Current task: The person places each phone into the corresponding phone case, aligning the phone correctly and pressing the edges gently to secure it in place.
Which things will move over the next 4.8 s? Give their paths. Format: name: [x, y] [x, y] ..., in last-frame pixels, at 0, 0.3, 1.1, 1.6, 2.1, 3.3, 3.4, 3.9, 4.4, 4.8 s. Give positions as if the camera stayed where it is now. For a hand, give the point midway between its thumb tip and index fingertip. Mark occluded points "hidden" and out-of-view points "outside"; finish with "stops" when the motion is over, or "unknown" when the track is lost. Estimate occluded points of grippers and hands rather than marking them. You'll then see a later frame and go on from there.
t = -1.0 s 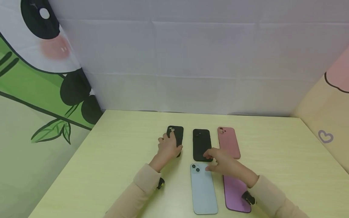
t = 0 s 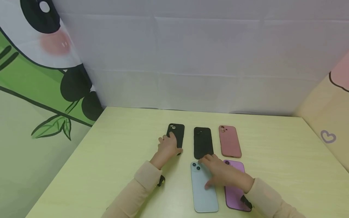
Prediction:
black phone case: [176, 135] [177, 135] [176, 138] [175, 139] [174, 141] [173, 142] [173, 141] [172, 142] [173, 142] [174, 138]
light blue phone: [204, 187] [204, 187] [204, 188] [204, 190] [203, 191] [199, 190] [199, 189] [200, 185] [201, 181] [201, 177]
left hand: [172, 141] [172, 142] [170, 139] [168, 139] [167, 140] [165, 140] [165, 140] [163, 140] [163, 137] [163, 136]
right hand: [197, 174] [197, 174] [201, 171] [200, 176] [200, 178] [201, 180] [201, 180] [201, 169] [203, 165] [201, 160]

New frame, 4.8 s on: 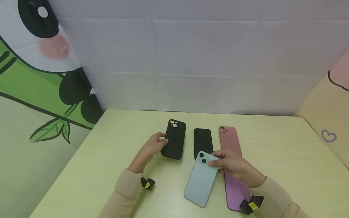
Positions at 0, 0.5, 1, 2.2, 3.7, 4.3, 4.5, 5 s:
black phone case: [174, 139] [178, 139] [180, 139] [194, 152] [199, 156] stops
light blue phone: [202, 179] [201, 177] [203, 173] [208, 159] [201, 157] stops
left hand: [162, 137] [166, 139] [169, 140] [182, 152] [186, 156] [187, 156] [188, 155] [189, 153]
right hand: [202, 161] [202, 160] [205, 157] [206, 140] [205, 142] [202, 143] [202, 143] [206, 143]

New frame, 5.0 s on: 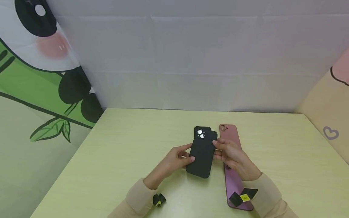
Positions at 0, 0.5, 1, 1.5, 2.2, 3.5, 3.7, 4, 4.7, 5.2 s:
black phone case: [202, 154] [202, 152] [202, 152] [200, 152] [200, 151] [199, 149] [199, 148] [200, 143] stops
light blue phone: [202, 154] [202, 152] [202, 152] [200, 152] [200, 151] [199, 149] [199, 148] [200, 143] stops
left hand: [189, 151] [189, 152] [189, 154] [191, 155] [192, 161] [182, 160] [183, 158] [183, 154] [182, 150] [182, 150]

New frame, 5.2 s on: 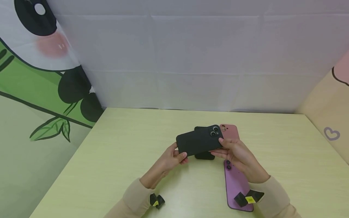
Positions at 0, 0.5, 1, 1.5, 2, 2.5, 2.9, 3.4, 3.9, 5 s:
black phone case: [200, 141] [202, 139] [199, 139] [198, 139] [199, 140] [197, 143] [201, 147] [203, 155] [203, 156] [205, 161]
light blue phone: [200, 141] [202, 139] [199, 139] [198, 139] [199, 140] [197, 143] [201, 147] [203, 155] [203, 156] [205, 161]
left hand: [182, 150] [183, 152] [179, 151] [178, 150] [180, 149] [179, 143] [186, 154] [193, 165] [193, 166] [198, 167]

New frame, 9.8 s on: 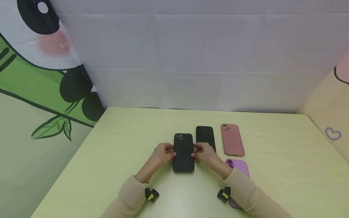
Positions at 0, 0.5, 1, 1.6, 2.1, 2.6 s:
left hand: [170, 151] [168, 152] [166, 151] [165, 150] [168, 147] [180, 151]
right hand: [188, 149] [187, 152] [184, 152] [182, 151] [188, 146] [211, 143]

